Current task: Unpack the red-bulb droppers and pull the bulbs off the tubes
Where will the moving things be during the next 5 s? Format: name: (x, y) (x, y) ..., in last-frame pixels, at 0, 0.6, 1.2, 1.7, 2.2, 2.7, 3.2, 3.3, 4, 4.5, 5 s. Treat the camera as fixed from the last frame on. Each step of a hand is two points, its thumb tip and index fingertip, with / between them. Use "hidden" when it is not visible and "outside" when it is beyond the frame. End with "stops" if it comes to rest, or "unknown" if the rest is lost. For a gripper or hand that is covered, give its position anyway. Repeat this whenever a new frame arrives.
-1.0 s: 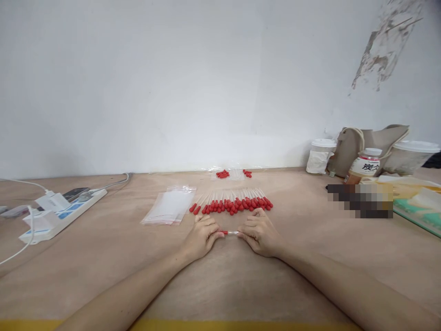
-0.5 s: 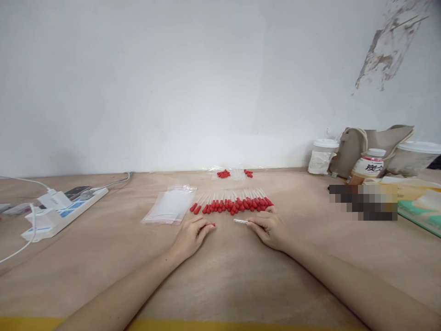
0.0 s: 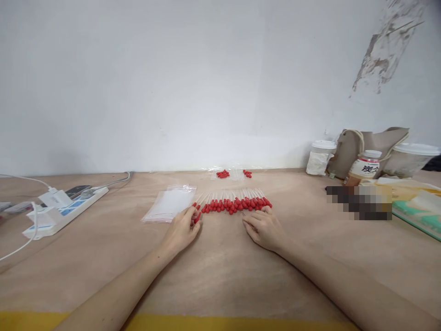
red rubber bulb: (198, 207) (198, 207) (198, 207) (221, 220) (224, 229) (227, 236) (195, 204) (190, 207) (196, 220) stops
clear dropper tube: (203, 199) (203, 199) (203, 199) (238, 216) (241, 228) (242, 236) (250, 213) (250, 216) hidden hidden hidden
left hand: (198, 221)/(198, 218) (186, 207)/(185, 206) (194, 202)/(189, 208) (218, 221)/(217, 223) (228, 231)/(227, 227) (227, 237)/(223, 240) (194, 208)/(200, 204) (188, 209)/(193, 206) (197, 213)/(194, 217) (199, 203)/(195, 204) (198, 201)/(196, 203)
right hand: (247, 222)/(245, 224) (239, 239)/(236, 222) (241, 241)/(237, 221) (251, 215)/(246, 203) (243, 229)/(239, 228) (245, 235)/(244, 239) (253, 215)/(249, 214) (251, 216)/(248, 216) (240, 236)/(241, 221) (241, 226)/(243, 221) (242, 227)/(243, 222)

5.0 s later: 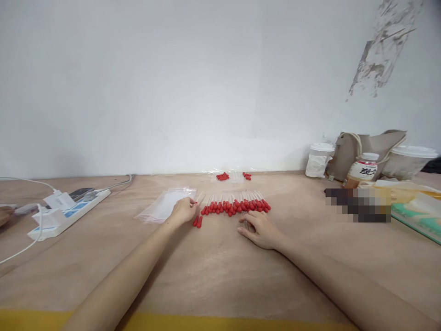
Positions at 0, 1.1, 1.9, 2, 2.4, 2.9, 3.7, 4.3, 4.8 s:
red rubber bulb: (193, 203) (225, 239) (185, 209) (185, 211) (190, 219) hidden hidden (191, 220) (191, 220)
clear dropper tube: (201, 196) (241, 239) (251, 215) (250, 218) hidden hidden hidden hidden hidden
red rubber bulb: hidden hidden hidden hidden (204, 211) (204, 211) (206, 209) (225, 232) (226, 234)
clear dropper tube: hidden hidden hidden hidden hidden hidden (211, 198) (241, 233) (242, 236)
left hand: (198, 203)/(196, 205) (225, 241)/(226, 240) (186, 211)/(190, 209) (186, 213)/(188, 210) (196, 216)/(194, 217) (204, 220)/(203, 216) (209, 200)/(204, 206) (225, 234)/(221, 231) (230, 238)/(229, 234)
right hand: (241, 229)/(242, 224) (241, 238)/(239, 241) (253, 215)/(249, 215) (253, 215)/(249, 215) (245, 222)/(245, 219) (241, 226)/(244, 217) (246, 221)/(248, 213) (243, 236)/(237, 224) (241, 235)/(237, 235)

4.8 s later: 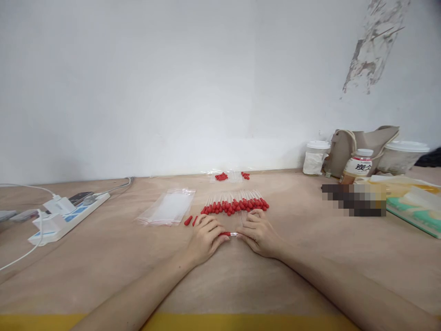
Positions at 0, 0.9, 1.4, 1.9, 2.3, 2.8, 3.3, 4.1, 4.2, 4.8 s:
red rubber bulb: (225, 234) (206, 222) (189, 215) (190, 218) stops
clear dropper tube: (240, 234) (244, 228) (250, 218) hidden hidden hidden hidden hidden hidden hidden
red rubber bulb: hidden hidden hidden hidden hidden (223, 202) (222, 225) (227, 233) (227, 233) (216, 230)
clear dropper tube: hidden hidden hidden hidden hidden hidden (237, 225) (242, 233) (242, 233) (249, 228)
left hand: (229, 237)/(228, 234) (203, 223)/(207, 220) (191, 217)/(189, 212) (194, 217)/(192, 215) (210, 213)/(209, 213) (227, 202)/(228, 199) (215, 228)/(219, 224) (229, 235)/(231, 231) (229, 235)/(230, 234) (216, 230)/(219, 231)
right hand: (240, 234)/(236, 234) (248, 227)/(243, 227) (251, 215)/(248, 217) (239, 232)/(242, 221) (240, 227)/(241, 216) (245, 220)/(243, 214) (241, 230)/(239, 206) (241, 232)/(236, 232) (242, 232)/(237, 233) (252, 226)/(248, 227)

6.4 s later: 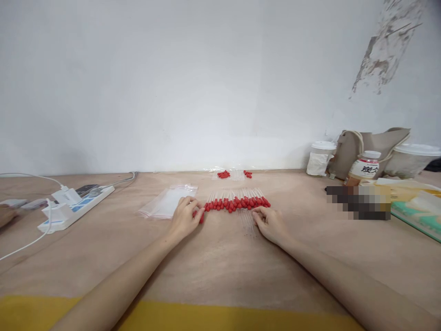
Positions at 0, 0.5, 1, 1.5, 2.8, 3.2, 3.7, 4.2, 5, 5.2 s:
red rubber bulb: hidden (228, 205) (217, 214) (228, 228) (227, 235) (195, 211) (185, 210) (185, 212) (184, 216) (184, 216)
clear dropper tube: hidden hidden (227, 203) (243, 227) (242, 235) (254, 212) (252, 221) hidden hidden hidden
red rubber bulb: hidden hidden hidden hidden hidden hidden hidden hidden (229, 197) (222, 213)
clear dropper tube: hidden hidden hidden hidden hidden hidden hidden hidden (234, 191) (237, 206)
left hand: (202, 208)/(202, 210) (233, 205)/(229, 206) (213, 217)/(214, 217) (220, 230)/(222, 233) (227, 234)/(226, 238) (194, 210)/(198, 208) (188, 210)/(186, 208) (204, 208)/(203, 207) (233, 198)/(230, 196) (221, 215)/(222, 213)
right hand: (256, 213)/(252, 215) (254, 213)/(251, 213) (255, 212)/(250, 208) (246, 226)/(239, 216) (245, 234)/(243, 235) (259, 215)/(255, 213) (255, 218)/(252, 218) (245, 229)/(247, 219) (255, 214)/(251, 210) (254, 216)/(251, 203)

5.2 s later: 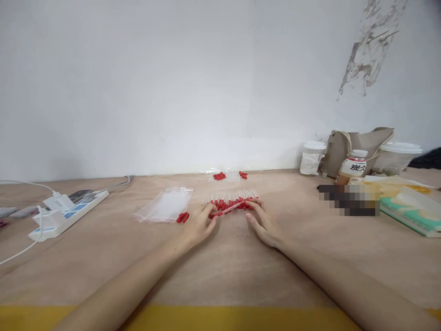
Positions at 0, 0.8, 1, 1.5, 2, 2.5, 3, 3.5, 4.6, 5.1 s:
red rubber bulb: (218, 214) (223, 230) (224, 233) (220, 236) (180, 207) (183, 210) (183, 211) (181, 215) hidden (180, 218)
clear dropper tube: (232, 207) (238, 229) (239, 233) (236, 235) (252, 213) (247, 221) hidden hidden hidden hidden
red rubber bulb: hidden hidden hidden hidden hidden hidden hidden hidden (208, 211) (225, 227)
clear dropper tube: hidden hidden hidden hidden hidden hidden hidden hidden (221, 206) (240, 227)
left hand: (216, 216)/(218, 214) (223, 236)/(228, 224) (225, 234)/(228, 231) (219, 233)/(221, 237) (180, 209)/(184, 202) (185, 212)/(182, 210) (186, 213)/(182, 212) (185, 211)/(183, 212) (207, 213)/(206, 215) (225, 230)/(223, 229)
right hand: (249, 216)/(246, 203) (236, 230)/(232, 229) (237, 231)/(233, 231) (241, 231)/(241, 235) (256, 213)/(252, 213) (245, 221)/(246, 219) (241, 230)/(243, 214) (242, 226)/(243, 213) (250, 216)/(250, 199) (239, 229)/(235, 226)

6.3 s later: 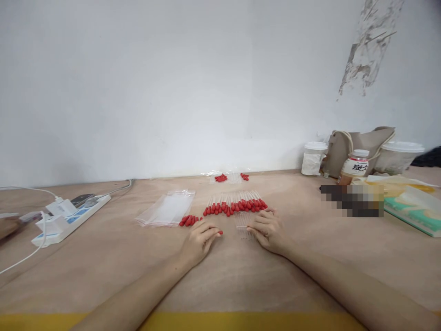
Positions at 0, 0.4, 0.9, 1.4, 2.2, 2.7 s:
red rubber bulb: (220, 233) (185, 205) (186, 212) (185, 218) hidden hidden
clear dropper tube: (248, 228) (259, 215) (253, 222) hidden hidden hidden
left hand: (218, 233)/(223, 233) (183, 208)/(184, 199) (188, 212)/(185, 207) (196, 217)/(195, 217) (219, 209)/(211, 207) (212, 204)/(206, 210)
right hand: (251, 225)/(249, 227) (262, 214)/(258, 214) (252, 223)/(251, 218) (252, 241)/(248, 215) (255, 240)/(249, 215) (253, 226)/(252, 209)

